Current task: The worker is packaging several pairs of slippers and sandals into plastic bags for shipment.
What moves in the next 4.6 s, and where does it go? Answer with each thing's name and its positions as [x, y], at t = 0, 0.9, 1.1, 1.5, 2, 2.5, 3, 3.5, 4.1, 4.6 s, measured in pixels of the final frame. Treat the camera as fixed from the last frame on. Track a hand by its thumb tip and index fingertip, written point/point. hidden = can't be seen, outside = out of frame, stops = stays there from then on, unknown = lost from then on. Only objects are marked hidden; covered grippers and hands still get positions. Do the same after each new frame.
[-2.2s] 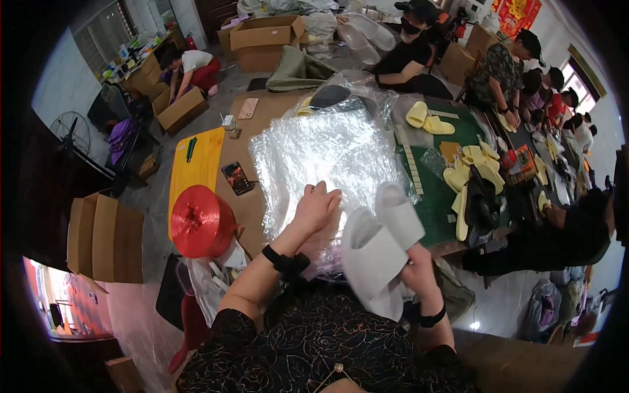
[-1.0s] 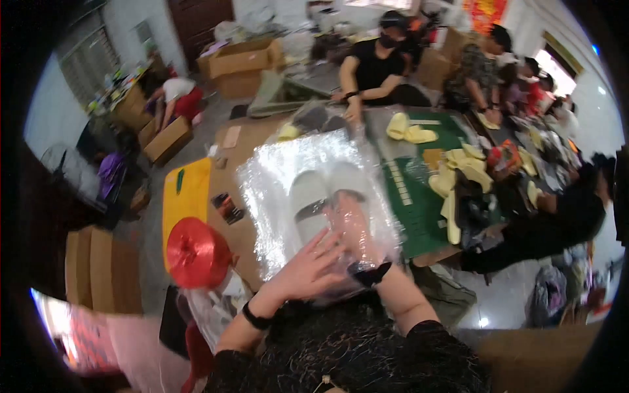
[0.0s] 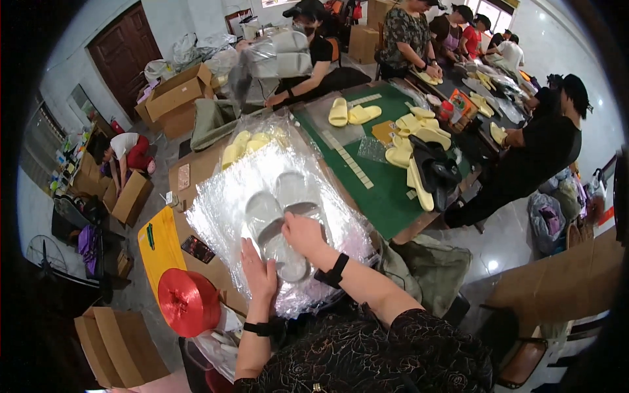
pair of gray slippers: [287, 224] [406, 239] [417, 269] hidden hidden hidden hidden hidden hidden hidden
clear plastic bag: [290, 234] [405, 254] [416, 278] hidden hidden hidden hidden hidden hidden hidden
yellow slipper: [419, 185] [419, 185] [419, 185] [419, 185] [416, 177] [410, 149] [309, 171] [245, 205] [240, 263] [242, 246]
yellow slipper: hidden hidden hidden hidden [400, 157] [375, 119] [296, 198] [260, 231] [253, 220] [271, 191]
left hand: [272, 261]/[251, 240] [268, 262]/[251, 243] [264, 263]/[246, 243] [265, 264]/[247, 242] [271, 263]/[249, 245] [271, 263]/[252, 243] [281, 256]/[258, 240] [287, 254]/[263, 237] [285, 254]/[273, 243] [284, 254]/[264, 238]
right hand: [284, 225]/[292, 222] [410, 243]/[407, 242] [423, 272]/[425, 267] [428, 224]/[431, 225] [408, 207]/[423, 198] [411, 190]/[406, 187] [389, 197]/[363, 190] [301, 220]/[289, 195] [294, 256]/[294, 241] [285, 256]/[280, 243]

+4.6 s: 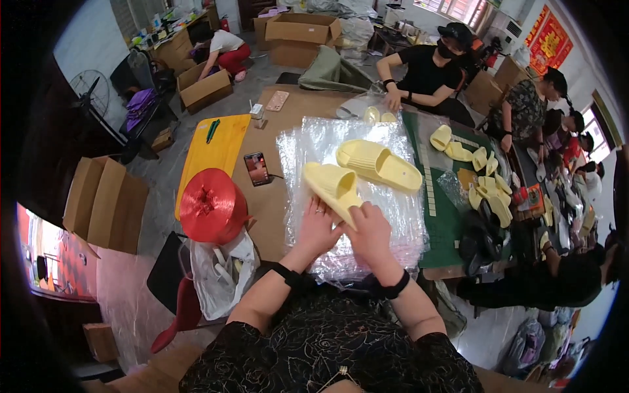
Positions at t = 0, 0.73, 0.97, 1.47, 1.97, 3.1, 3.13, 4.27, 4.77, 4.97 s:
yellow slipper: [333, 193] [331, 203] [332, 203] [367, 215] [437, 252] [358, 229] [354, 231] [364, 195] [370, 206] [416, 237]
yellow slipper: [378, 164] [352, 169] [359, 175] [398, 202] [452, 228] [394, 213] [390, 211] [396, 197] [400, 205] [438, 234]
clear plastic bag: [356, 201] [356, 201] [356, 201] [356, 201] [350, 198] [357, 193] [356, 192] [369, 208] [368, 216] [404, 247]
left hand: [344, 223]/[335, 199] [340, 224]/[337, 205] [341, 223]/[339, 206] [347, 228]/[338, 196] [352, 231]/[356, 220] [370, 238]/[385, 220] [368, 236]/[383, 218] [340, 194]/[341, 184] [336, 211]/[328, 184] [340, 214]/[340, 192]
right hand: [351, 226]/[356, 212] [353, 187]/[354, 183] [343, 190]/[352, 189] [378, 209]/[389, 213] [440, 252]/[441, 250] [374, 236]/[379, 233] [372, 234]/[375, 230] [374, 196]/[384, 199] [378, 205]/[385, 210] [416, 245]/[420, 248]

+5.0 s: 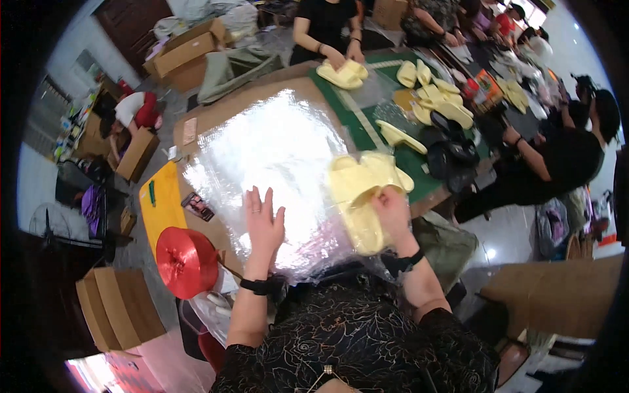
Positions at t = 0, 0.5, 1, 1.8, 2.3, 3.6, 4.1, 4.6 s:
yellow slipper: [355, 202] [425, 250] hidden hidden hidden hidden hidden hidden
yellow slipper: [387, 180] [436, 245] hidden hidden hidden hidden hidden hidden
clear plastic bag: [367, 204] [426, 261] hidden hidden hidden hidden hidden hidden
yellow slipper: [393, 166] [393, 166] [388, 169] [372, 146] [352, 169] [414, 168] [305, 195] [353, 202]
yellow slipper: [402, 137] [402, 137] [402, 137] [400, 131] [381, 151] [410, 150] [309, 190] [360, 204]
left hand: [281, 210]/[269, 190] [276, 211]/[268, 191] [274, 213]/[265, 193] [283, 211]/[271, 192] [278, 216]/[266, 196] [286, 207]/[272, 189] [288, 204]/[273, 185] [310, 231]/[302, 202]
right hand: [374, 198]/[380, 200] [436, 250]/[441, 251] [393, 177]/[404, 159] [384, 138]/[384, 136] [371, 161]/[373, 148] [424, 166]/[423, 155] [315, 185]/[333, 182] [367, 193]/[375, 190]

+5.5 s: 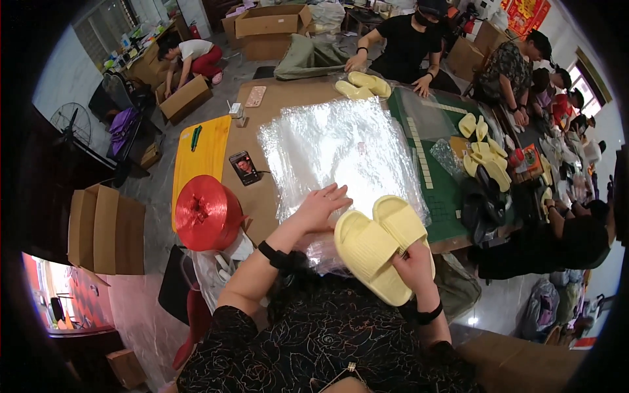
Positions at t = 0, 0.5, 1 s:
yellow slipper: [371, 255] [390, 254] [374, 249]
yellow slipper: [404, 231] [425, 238] [413, 234]
left hand: [339, 217]/[350, 201] [341, 192]/[344, 189] [344, 188]/[350, 189]
right hand: [392, 252]/[395, 237] [407, 252]/[413, 241] [391, 248]/[399, 244]

